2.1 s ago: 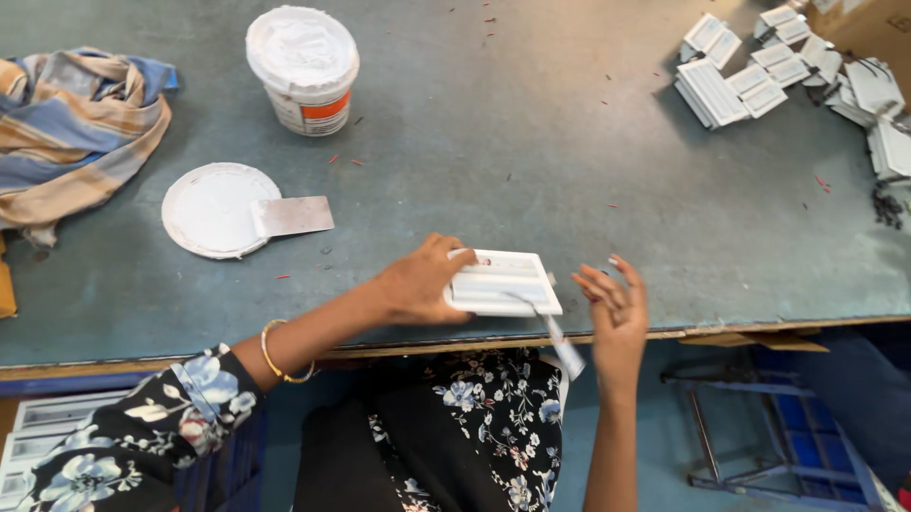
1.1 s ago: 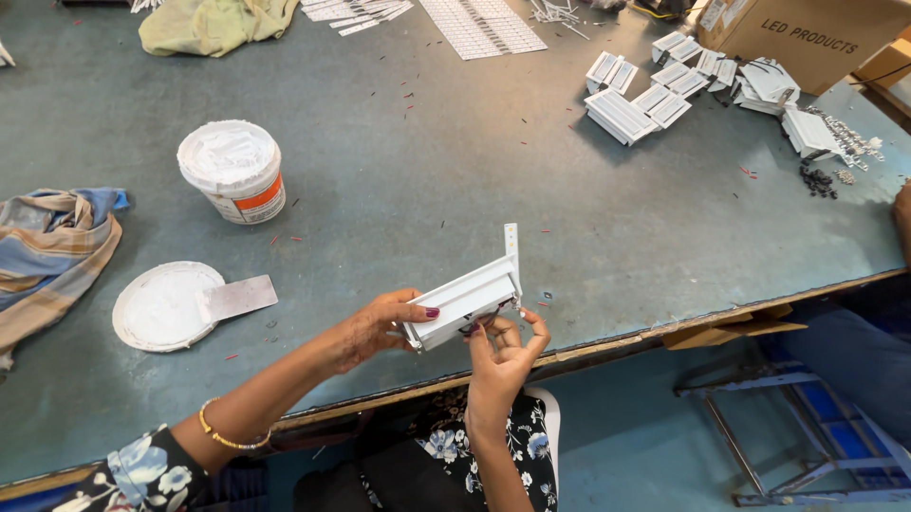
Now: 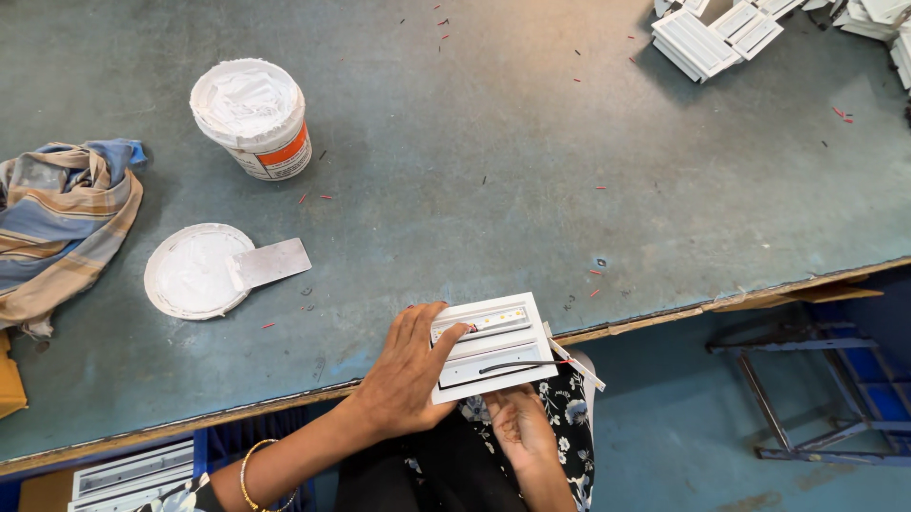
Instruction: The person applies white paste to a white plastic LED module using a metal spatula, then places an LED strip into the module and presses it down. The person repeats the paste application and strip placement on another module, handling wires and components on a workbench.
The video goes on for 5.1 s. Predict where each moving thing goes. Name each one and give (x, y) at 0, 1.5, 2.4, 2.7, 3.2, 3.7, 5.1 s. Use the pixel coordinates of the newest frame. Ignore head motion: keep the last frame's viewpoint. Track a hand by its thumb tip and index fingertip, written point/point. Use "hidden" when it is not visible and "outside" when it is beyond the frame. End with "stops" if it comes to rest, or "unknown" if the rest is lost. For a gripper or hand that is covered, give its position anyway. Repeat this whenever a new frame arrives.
white plastic LED module: (491, 346) (509, 342) (489, 348) (489, 347) (491, 350) (494, 364) (495, 374)
narrow white LED strip with wire: (575, 364) (555, 396) (565, 414) (561, 414) (562, 415) (563, 427) (571, 436)
left hand: (455, 391)/(461, 322) (473, 392)/(492, 326) (462, 391)/(478, 331) (461, 389)/(476, 328) (461, 392)/(478, 331) (464, 407)/(481, 343) (466, 417)/(480, 353)
right hand: (506, 390)/(509, 371) (526, 360)/(520, 341) (505, 385)/(501, 372) (502, 383)/(501, 371) (504, 394)/(500, 368) (500, 388)/(500, 374) (510, 396)/(504, 388)

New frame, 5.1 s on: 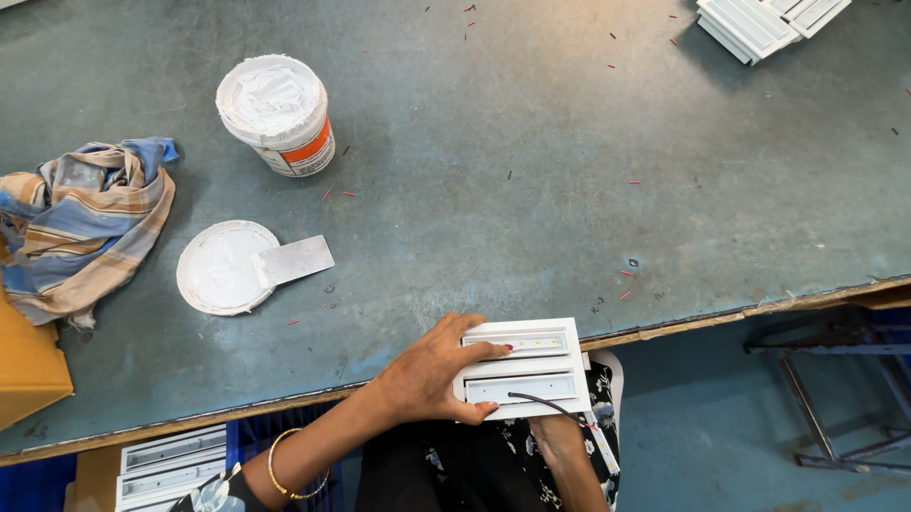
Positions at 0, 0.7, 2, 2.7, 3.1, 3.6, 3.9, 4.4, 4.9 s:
white plastic LED module: (522, 368) (523, 374) (520, 375) (516, 379) (516, 377) (522, 389) (522, 387) (512, 355) (496, 304)
narrow white LED strip with wire: (601, 439) (599, 442) (598, 447) (594, 449) (598, 449) (594, 445) (600, 445) (609, 405) (597, 324)
left hand: (490, 414)/(505, 349) (489, 418)/(501, 354) (485, 413)/(501, 354) (487, 416)/(483, 347) (484, 412)/(482, 346) (482, 429)/(490, 364) (484, 427)/(488, 360) (470, 408)/(443, 332) (471, 349)/(442, 279)
right hand: (538, 390)/(532, 382) (537, 393)/(539, 379) (529, 401)/(535, 386) (534, 409)/(537, 395) (534, 402)/(540, 390) (535, 405)/(538, 388) (538, 408)/(544, 390) (551, 392)/(564, 346) (565, 346)/(586, 331)

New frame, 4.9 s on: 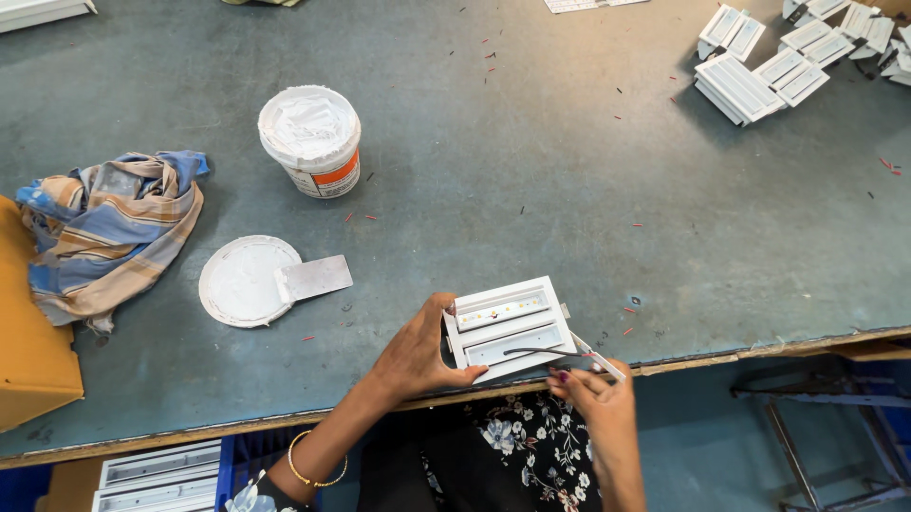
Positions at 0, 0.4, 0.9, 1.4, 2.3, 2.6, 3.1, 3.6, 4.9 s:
blue and beige striped cloth: (114, 235) (114, 235) (114, 235) (116, 189) (629, 323) (607, 338) (595, 348) (592, 349) (293, 154)
left hand: (480, 374)/(455, 303) (478, 366)/(454, 290) (207, 195)/(147, 162) (109, 163)/(66, 157) (602, 324)/(594, 293) (577, 326)/(579, 307) (589, 402)/(616, 327) (598, 388)/(611, 385) (323, 217)/(301, 185)
right hand: (569, 376)/(590, 363) (664, 392)/(662, 373) (766, 400)/(694, 364) (795, 401)/(727, 365) (579, 390)/(573, 365) (570, 403)/(584, 372) (575, 398)/(622, 350) (631, 343)/(634, 337) (606, 361)/(593, 336)

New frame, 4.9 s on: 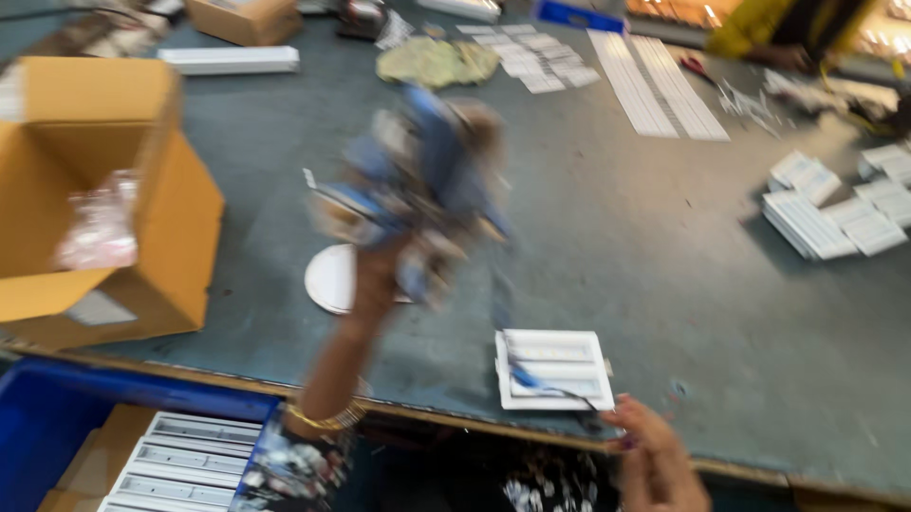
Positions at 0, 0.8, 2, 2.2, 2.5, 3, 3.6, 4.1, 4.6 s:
white plastic LED module: (554, 370) (554, 370) (562, 394) (564, 400) (558, 401) (554, 396) (568, 415) (582, 430) (576, 433)
narrow white LED strip with wire: (624, 443) (624, 443) (620, 423) (639, 425) (627, 413) (591, 361) (594, 459) (588, 474) (583, 448)
blue and beige striped cloth: (416, 185) (271, 186) (258, 194) stops
left hand: (422, 238)/(413, 209) (305, 185)/(280, 127) (532, 438)/(569, 351) (535, 443)/(571, 356) (535, 445)/(569, 360) (531, 455)/(537, 350) (537, 454)/(556, 369) (549, 477)/(569, 380) (542, 469)/(567, 387)
right hand: (641, 431)/(632, 403) (650, 491)/(658, 444) (631, 452)/(634, 433) (648, 455)/(652, 439) (615, 440)/(623, 421) (557, 414)/(555, 400) (554, 440)/(568, 431) (561, 477)/(566, 444) (569, 460)/(580, 453)

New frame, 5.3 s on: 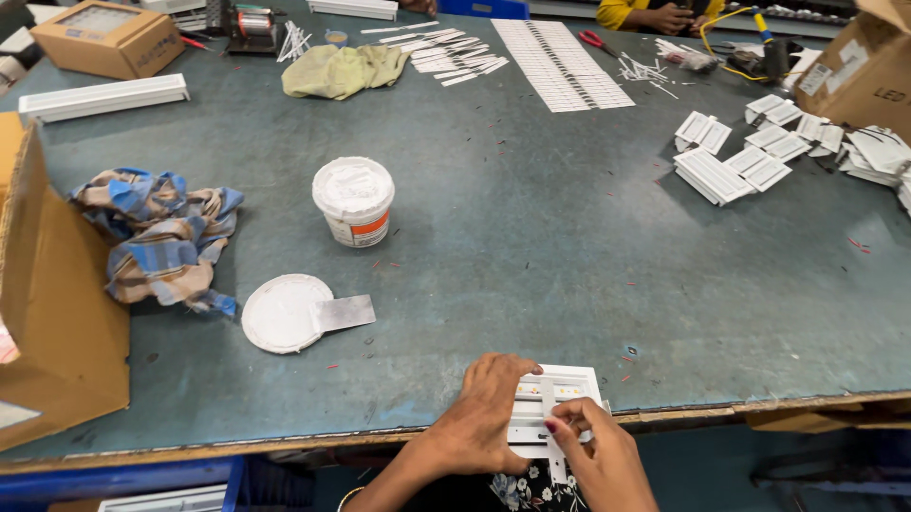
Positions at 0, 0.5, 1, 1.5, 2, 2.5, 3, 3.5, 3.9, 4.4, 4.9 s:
white plastic LED module: (545, 410) (543, 394) (533, 384) (535, 384) (534, 384) (536, 388) (542, 393) (562, 413) (539, 394) (530, 385) (529, 386)
narrow white LED strip with wire: (552, 430) (574, 402) (562, 390) (567, 398) (558, 381) (555, 385) (552, 392) (565, 430) (536, 407) (521, 391) (527, 392)
left hand: (524, 460)/(536, 369) (516, 438)/(525, 355) (509, 424)/(515, 345) (513, 424)/(517, 347) (513, 428)/(515, 348) (510, 430)/(516, 352) (508, 435)/(520, 361) (518, 468)/(532, 382) (504, 437)/(514, 360) (502, 401)/(505, 386) (508, 392)/(514, 384)
right hand: (550, 427)/(555, 413) (585, 411)/(577, 398) (567, 378)/(552, 372) (575, 390)/(565, 380) (571, 386)/(553, 373) (564, 390)/(558, 387) (567, 406)/(554, 400) (566, 438)/(557, 427) (545, 413)/(546, 407) (537, 388)/(530, 388) (539, 428)/(541, 389)

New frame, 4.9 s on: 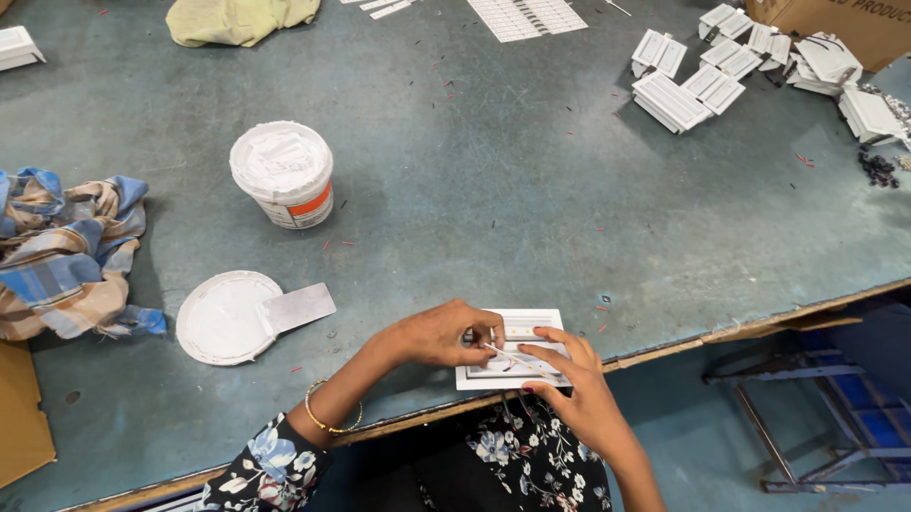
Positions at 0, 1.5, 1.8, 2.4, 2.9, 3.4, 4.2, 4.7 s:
white plastic LED module: (511, 350) (526, 318) (521, 307) (522, 306) (522, 306) (522, 307) (517, 314) (506, 322)
narrow white LED strip with wire: (510, 357) (524, 329) (517, 325) (516, 323) (516, 323) (515, 325) (509, 334) (520, 347)
flat metal spatula: (298, 307) (310, 276) (303, 137) (307, 141) (310, 134) (303, 141) (411, 160) (593, 352)
left hand: (490, 360)/(495, 350) (524, 344)/(531, 335) (524, 342)/(529, 335) (520, 342)/(528, 336) (523, 341)/(529, 336) (523, 342)/(528, 336) (513, 361)/(528, 337) (504, 383)/(522, 334)
right hand: (525, 389)/(523, 350) (323, 280)/(328, 271) (327, 143)/(319, 126) (316, 149)/(309, 137) (318, 136)/(313, 131) (312, 145)/(317, 137) (430, 159)/(427, 149) (613, 376)/(612, 354)

